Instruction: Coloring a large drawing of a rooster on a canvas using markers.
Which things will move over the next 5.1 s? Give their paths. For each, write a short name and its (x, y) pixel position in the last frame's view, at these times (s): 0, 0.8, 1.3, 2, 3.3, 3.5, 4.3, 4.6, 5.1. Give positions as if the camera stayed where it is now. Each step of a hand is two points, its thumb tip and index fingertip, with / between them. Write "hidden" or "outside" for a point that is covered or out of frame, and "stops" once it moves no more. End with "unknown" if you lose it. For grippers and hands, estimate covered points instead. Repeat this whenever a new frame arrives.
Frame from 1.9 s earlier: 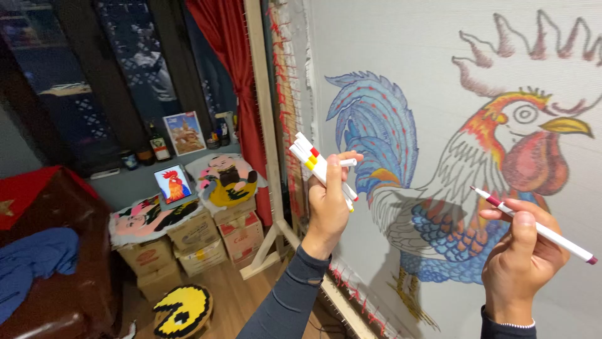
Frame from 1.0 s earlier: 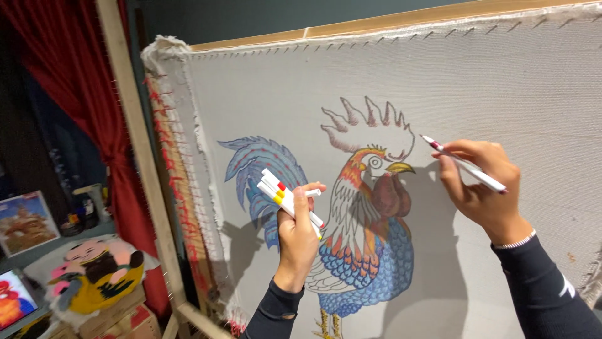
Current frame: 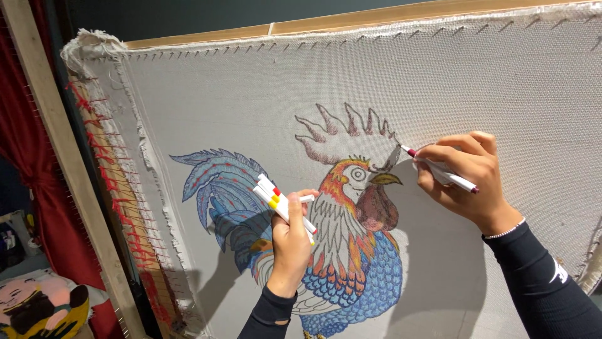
white marker with maroon band: (438, 169) (441, 175) (442, 174) (440, 170) (445, 176) (445, 176) (442, 181) (443, 183) (441, 178)
left hand: (293, 197)/(316, 198) (290, 201)/(310, 202) (288, 202)/(307, 206) (289, 203)/(308, 206) (291, 205)/(303, 216) (291, 203)/(309, 208) (292, 204)/(311, 210) (291, 205)/(306, 216) (289, 206)/(300, 221)
right hand: (419, 170)/(421, 159) (420, 178)/(423, 167) (421, 175)/(423, 164) (418, 173)/(422, 160) (424, 175)/(426, 167) (423, 176)/(426, 168) (422, 181)/(424, 170) (420, 184)/(422, 174) (421, 180)/(423, 169)

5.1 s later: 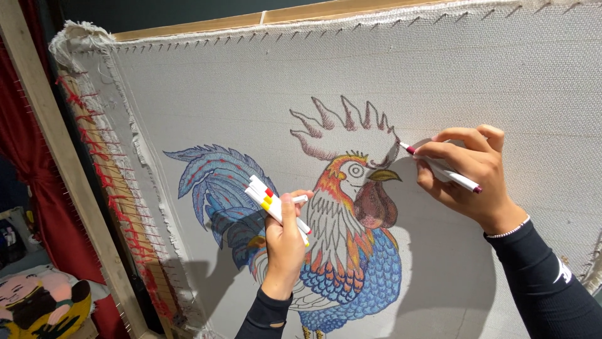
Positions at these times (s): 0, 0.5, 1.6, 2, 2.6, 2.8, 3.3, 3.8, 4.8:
white marker with maroon band: (439, 167) (437, 164) (435, 164) (436, 166) (431, 172) (430, 174) (405, 197) (350, 207) (319, 212)
bunch of white markers: (275, 209) (275, 210) (274, 209) (273, 210) (272, 209) (271, 210) (255, 221) (201, 242) (182, 255)
white marker with red band: (279, 203) (278, 204) (279, 204) (278, 205) (276, 204) (276, 204) (260, 214) (205, 234) (186, 246)
white marker cap: (299, 199) (298, 198) (299, 199) (298, 200) (297, 198) (297, 199) (280, 208) (227, 224) (209, 234)
left hand: (284, 198)/(295, 214) (284, 198)/(299, 209) (284, 199)/(295, 214) (283, 199)/(297, 211) (282, 198)/(297, 212) (281, 199)/(296, 212) (267, 210)/(285, 216) (211, 227)/(235, 225) (190, 239)/(217, 235)
right hand: (418, 169)/(421, 157) (415, 168)/(417, 155) (415, 166)/(417, 152) (417, 167)/(417, 155) (409, 176)/(412, 164) (408, 178)/(410, 166) (387, 190)/(388, 185) (333, 201)/(336, 197) (301, 208)/(303, 204)

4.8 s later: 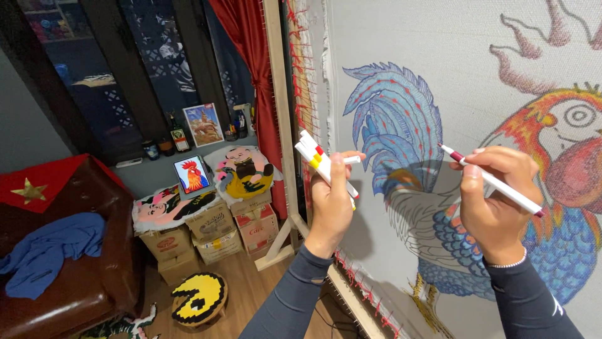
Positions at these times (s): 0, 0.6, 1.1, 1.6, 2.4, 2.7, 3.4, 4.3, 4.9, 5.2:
white marker with maroon band: (492, 180) (530, 184) outside outside outside outside outside outside outside outside
bunch of white markers: (324, 170) (350, 160) (402, 147) (442, 136) (435, 136) stops
white marker with red band: (329, 164) (356, 155) (409, 144) (450, 133) (442, 133) stops
white marker cap: (352, 160) (380, 154) (435, 145) (477, 135) (469, 135) stops
left hand: (335, 158)/(358, 165) (364, 153)/(388, 157) (419, 140)/(444, 149) (462, 129)/(486, 138) (454, 127)/(481, 137) stops
right hand: (468, 167)/(472, 164) (507, 175)/(511, 173) outside outside outside outside outside outside outside outside

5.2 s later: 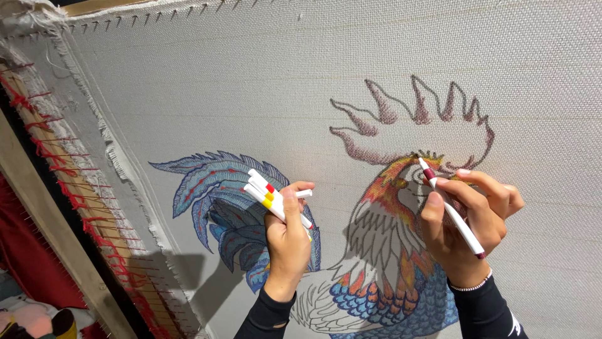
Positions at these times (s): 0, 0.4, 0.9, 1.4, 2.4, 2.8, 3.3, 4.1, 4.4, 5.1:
white marker with maroon band: (451, 208) (452, 208) (456, 211) (458, 212) (465, 214) (464, 212) (468, 213) (444, 240) (424, 242) (426, 242)
bunch of white markers: (276, 204) (275, 204) (273, 204) (274, 205) (273, 205) (272, 205) (272, 204) (298, 214) (309, 222) (335, 238)
white marker with red band: (280, 199) (279, 198) (278, 198) (278, 199) (278, 200) (277, 200) (277, 200) (304, 209) (316, 216) (342, 230)
white marker cap: (303, 193) (303, 194) (301, 194) (302, 195) (301, 195) (301, 195) (302, 195) (330, 209) (344, 220) (368, 240)
left hand: (288, 192)/(312, 190) (288, 192)/(311, 191) (287, 193)/(310, 190) (288, 193)/(311, 191) (287, 193)/(310, 191) (286, 194)/(310, 192) (286, 194)/(309, 192) (317, 204)/(336, 200) (331, 213)/(350, 207) (356, 241)/(357, 236)
right hand: (434, 193)/(441, 185) (433, 194)/(441, 185) (438, 195)/(448, 187) (440, 195)/(451, 186) (446, 196)/(457, 189) (445, 196)/(454, 186) (451, 197)/(458, 187) (423, 233)/(430, 221) (407, 239)/(405, 230) (416, 240)/(409, 227)

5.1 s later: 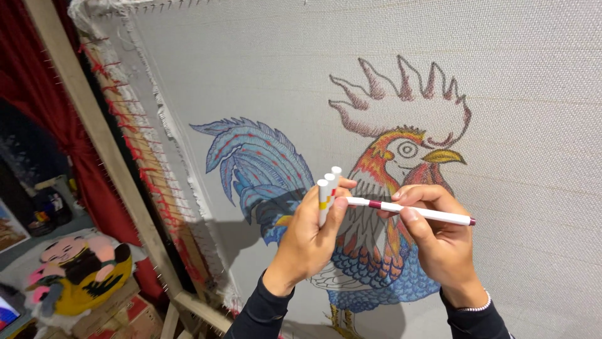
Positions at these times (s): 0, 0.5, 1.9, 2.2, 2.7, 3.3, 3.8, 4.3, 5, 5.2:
white marker with maroon band: (414, 212) (397, 210) (340, 197) (351, 208) (373, 200) (346, 175) (326, 157) (332, 152) (341, 147) (341, 148)
bunch of white markers: (326, 196) (321, 198) (322, 219) (335, 208) (364, 222) (358, 177) (325, 164) (321, 148) (340, 152) (340, 152)
white marker with red band: (334, 190) (326, 188) (326, 209) (344, 203) (384, 191) (400, 176) (420, 155) (431, 154) (407, 139) (414, 141)
left hand: (343, 199)/(348, 199) (337, 197)/(358, 200) (327, 200)/(351, 182) (349, 206)/(364, 214) (382, 225)/(383, 240) (391, 186)/(394, 168) (346, 159)/(362, 158) (327, 138)/(331, 127) (339, 151)/(339, 138) (339, 152)/(340, 139)
right hand: (408, 212)/(404, 199) (387, 207)/(387, 202) (362, 225)/(364, 206) (367, 205)/(365, 186) (396, 162)/(385, 158) (403, 182)/(395, 180) (419, 167)/(422, 154) (409, 136)/(415, 115) (390, 144)/(398, 117) (399, 144)/(406, 124)

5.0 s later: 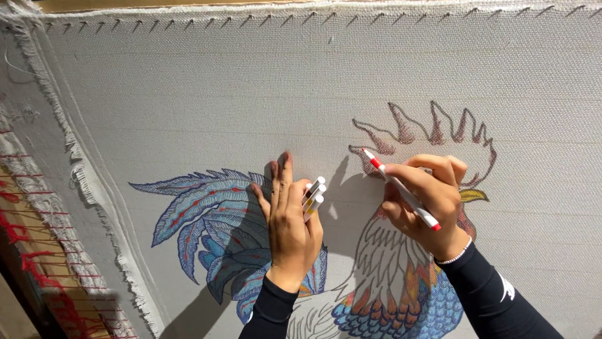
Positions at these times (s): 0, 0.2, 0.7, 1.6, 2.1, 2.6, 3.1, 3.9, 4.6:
white marker with red band: (401, 189) (405, 190) (433, 178) (435, 167) (428, 163) (427, 163) (426, 163) (430, 165) (429, 170)
right hand: (381, 193)/(389, 167) (386, 192)/(396, 173) (422, 177)/(418, 161) (426, 173)/(423, 160) (420, 172)/(417, 157) (415, 172)/(415, 156) (418, 174)/(414, 156) (424, 174)/(420, 159) (422, 178)/(418, 163)

